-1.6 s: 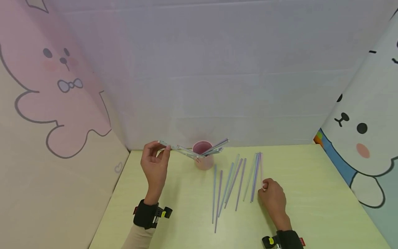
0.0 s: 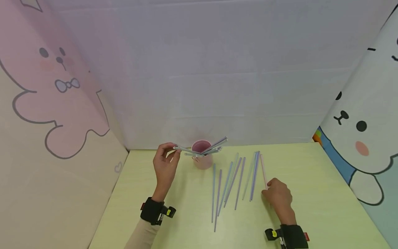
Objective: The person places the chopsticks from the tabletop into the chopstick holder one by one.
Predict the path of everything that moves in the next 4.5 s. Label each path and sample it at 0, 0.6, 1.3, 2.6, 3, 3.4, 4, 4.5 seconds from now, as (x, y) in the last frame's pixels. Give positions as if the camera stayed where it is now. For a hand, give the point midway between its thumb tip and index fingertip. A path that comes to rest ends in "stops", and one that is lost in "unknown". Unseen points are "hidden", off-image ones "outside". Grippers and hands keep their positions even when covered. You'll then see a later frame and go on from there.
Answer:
pink chopstick: (264, 177) (265, 178) (265, 178) (239, 159) (225, 163) (212, 166) (207, 171) hidden
left hand: (176, 148) (176, 149) (177, 152) (185, 154) (189, 155) (194, 157) (195, 160) unknown
right hand: (267, 189) (267, 190) (267, 191) (243, 176) (232, 179) (223, 183) (219, 186) unknown

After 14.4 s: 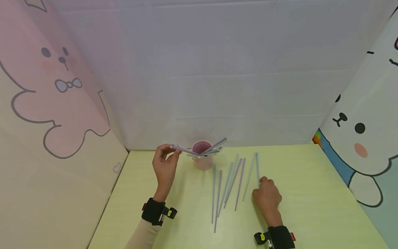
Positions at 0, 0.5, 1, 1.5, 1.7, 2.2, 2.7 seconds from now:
light blue chopstick: (258, 175) (262, 176) (262, 177) (260, 177) (257, 175) (247, 169) hidden
left hand: (175, 149) (178, 152) (177, 156) (176, 160) (177, 161) (179, 159) unknown
right hand: (260, 186) (265, 187) (266, 189) (263, 190) (259, 188) (250, 179) unknown

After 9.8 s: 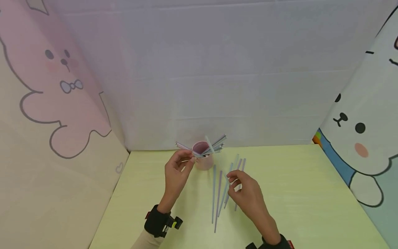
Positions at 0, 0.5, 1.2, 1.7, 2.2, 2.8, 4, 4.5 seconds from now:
pale green chopstick: (219, 163) (206, 169) (200, 164) (185, 153) (178, 145) (185, 148) hidden hidden
purple chopstick: (240, 185) (240, 185) (240, 185) (240, 185) (240, 185) (243, 181) (249, 181) (245, 177)
left hand: (192, 156) (195, 158) (186, 153) (169, 146) (164, 141) (175, 146) (179, 159) (186, 165)
right hand: (230, 182) (221, 187) (234, 182) (239, 190) (240, 192) (242, 191) (253, 195) (250, 190)

